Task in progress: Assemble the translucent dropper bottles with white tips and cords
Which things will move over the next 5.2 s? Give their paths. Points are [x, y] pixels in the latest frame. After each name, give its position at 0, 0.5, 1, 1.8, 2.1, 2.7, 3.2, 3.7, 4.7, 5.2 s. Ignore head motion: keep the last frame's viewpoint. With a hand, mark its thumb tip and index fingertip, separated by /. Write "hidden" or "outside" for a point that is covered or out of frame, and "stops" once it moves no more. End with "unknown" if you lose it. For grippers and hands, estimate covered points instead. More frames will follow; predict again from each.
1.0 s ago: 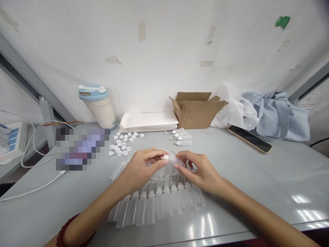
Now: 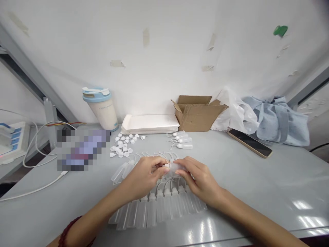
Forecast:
translucent dropper bottle with cord: [176, 167] [176, 169] [178, 166] [179, 170] [179, 166] [179, 170] [180, 165] [182, 152] [183, 133] hidden
small white tip cap: [167, 165] [168, 167] [171, 164] [172, 169] [171, 166] [172, 170] [171, 167] [175, 151] hidden hidden
small white tip cap: hidden hidden hidden hidden hidden hidden hidden hidden [143, 142] [151, 149]
left hand: [168, 168]/[170, 175] [171, 163]/[161, 183] [173, 165]/[173, 172] [173, 171]/[166, 183] [173, 168]/[173, 171] [172, 173]/[168, 179] [173, 169]/[165, 184] [160, 156]/[158, 160] [142, 143]/[145, 145] [153, 151]/[154, 147]
right hand: [179, 171]/[173, 166] [179, 173]/[172, 166] [180, 163]/[175, 168] [182, 165]/[177, 173] [181, 164]/[176, 167] [181, 163]/[177, 171] [183, 165]/[178, 168] [189, 149]/[185, 153] [182, 133]/[180, 130] [182, 170]/[186, 174]

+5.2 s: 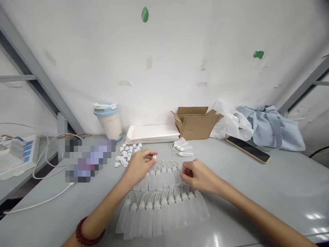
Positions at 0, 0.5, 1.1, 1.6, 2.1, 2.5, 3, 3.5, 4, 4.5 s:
translucent dropper bottle with cord: [182, 173] [183, 173] [179, 169] [178, 170] [176, 170] [179, 169] [178, 170] [180, 170] [181, 169] [178, 170]
small white tip cap: [155, 157] [164, 163] [169, 164] [169, 167] [169, 165] [171, 168] [171, 168] stops
left hand: [157, 159]/[158, 155] [168, 167]/[167, 162] [171, 163]/[171, 163] [171, 167]/[170, 165] [172, 166]/[166, 163] [173, 167]/[174, 168] [174, 171]/[175, 170] [175, 166]/[174, 180] [176, 170]/[177, 168] [174, 174]/[179, 167]
right hand: [184, 177]/[189, 181] [183, 172]/[190, 177] [178, 171]/[183, 173] [179, 174]/[177, 171] [178, 169]/[177, 175] [182, 171]/[178, 166] [181, 166]/[177, 171] [184, 171]/[179, 168] [183, 168]/[178, 167] [182, 165]/[177, 170]

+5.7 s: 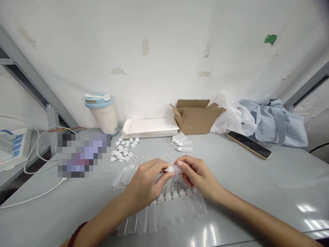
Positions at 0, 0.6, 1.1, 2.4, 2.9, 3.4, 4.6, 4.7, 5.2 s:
translucent dropper bottle with cord: [176, 169] [177, 169] [180, 170] [181, 146] [185, 144] hidden hidden hidden hidden
small white tip cap: [170, 169] [170, 169] [173, 169] [176, 145] hidden hidden hidden hidden hidden
small white tip cap: hidden hidden hidden hidden [131, 153] [136, 149] [165, 162] stops
left hand: [171, 172]/[171, 172] [171, 170]/[169, 182] [170, 169]/[173, 168] [155, 157]/[156, 155] [130, 155]/[136, 154] [136, 151]/[139, 150] [168, 163]/[169, 166] [168, 162]/[169, 166] [168, 163]/[167, 169]
right hand: [178, 161]/[176, 171] [178, 163]/[177, 173] [179, 158]/[184, 173] [184, 147]/[179, 145] [189, 139]/[186, 134] [174, 169]/[176, 170] [174, 168]/[173, 165] [174, 168]/[173, 165] [176, 171]/[168, 163]

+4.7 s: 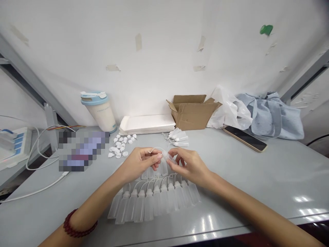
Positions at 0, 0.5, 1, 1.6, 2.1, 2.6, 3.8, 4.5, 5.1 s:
translucent dropper bottle with cord: [169, 158] [169, 158] [168, 156] [167, 155] [171, 159] [169, 159] [173, 163] [168, 163] [182, 139]
small white tip cap: [160, 156] [161, 156] [160, 156] [161, 155] [164, 158] [163, 158] [168, 165] [163, 164] [176, 139]
left hand: [163, 155]/[164, 160] [163, 156]/[163, 162] [164, 156]/[155, 171] [162, 150]/[160, 170] [164, 159]/[159, 171] [162, 161]/[164, 165] [167, 170]/[166, 171] [164, 163]/[158, 176] unknown
right hand: [169, 161]/[168, 158] [171, 163]/[163, 157] [174, 158]/[168, 156] [176, 154]/[171, 153] [174, 154]/[170, 157] [173, 154]/[167, 159] [172, 153]/[177, 167] [167, 157]/[168, 169] [181, 141]/[180, 138]

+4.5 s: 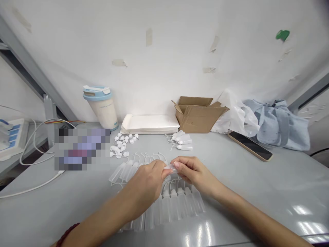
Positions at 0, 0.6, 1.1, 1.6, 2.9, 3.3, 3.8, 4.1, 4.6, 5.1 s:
translucent dropper bottle with cord: [173, 168] [187, 143] [184, 141] hidden hidden hidden hidden hidden hidden hidden
translucent dropper bottle with cord: hidden [167, 169] [167, 169] [168, 170] [172, 160] [171, 163] [174, 165] stops
small white tip cap: [168, 168] [180, 142] hidden hidden hidden hidden hidden hidden hidden hidden
small white tip cap: hidden hidden [129, 150] [138, 138] [162, 159] [163, 162] [165, 163] stops
right hand: [173, 162]/[173, 174] [185, 145]/[184, 140] [186, 145]/[185, 141] [169, 176]/[165, 175] [176, 162]/[172, 158] [177, 164]/[172, 162] [177, 168]/[174, 161] [178, 167]/[176, 162] [178, 169]/[178, 163] [177, 164]/[177, 164]

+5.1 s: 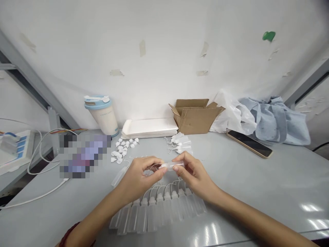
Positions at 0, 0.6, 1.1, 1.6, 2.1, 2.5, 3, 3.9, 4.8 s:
translucent dropper bottle with cord: [174, 166] [175, 169] [185, 147] [187, 147] [186, 147] [184, 147] hidden hidden hidden
translucent dropper bottle with cord: [159, 174] [159, 174] [159, 174] [159, 174] [159, 174] [159, 174] [159, 174] [159, 174] [174, 163]
small white tip cap: [164, 166] [167, 170] [178, 147] hidden hidden hidden hidden hidden hidden
small white tip cap: hidden hidden hidden hidden hidden [136, 149] [144, 149] [160, 162] [164, 163]
left hand: [164, 167]/[165, 174] [168, 175]/[170, 179] [139, 146]/[141, 145] [132, 148]/[137, 146] [133, 150]/[139, 151] [136, 150]/[140, 146] [144, 150]/[147, 145] [161, 161]/[161, 156] [164, 165]/[166, 164]
right hand: [174, 166]/[174, 166] [173, 160]/[184, 168] [182, 147]/[184, 147] [183, 148]/[182, 145] [185, 145]/[184, 144] [187, 145]/[185, 143] [190, 164]/[196, 167] [185, 161]/[193, 170] [176, 164]/[172, 158]

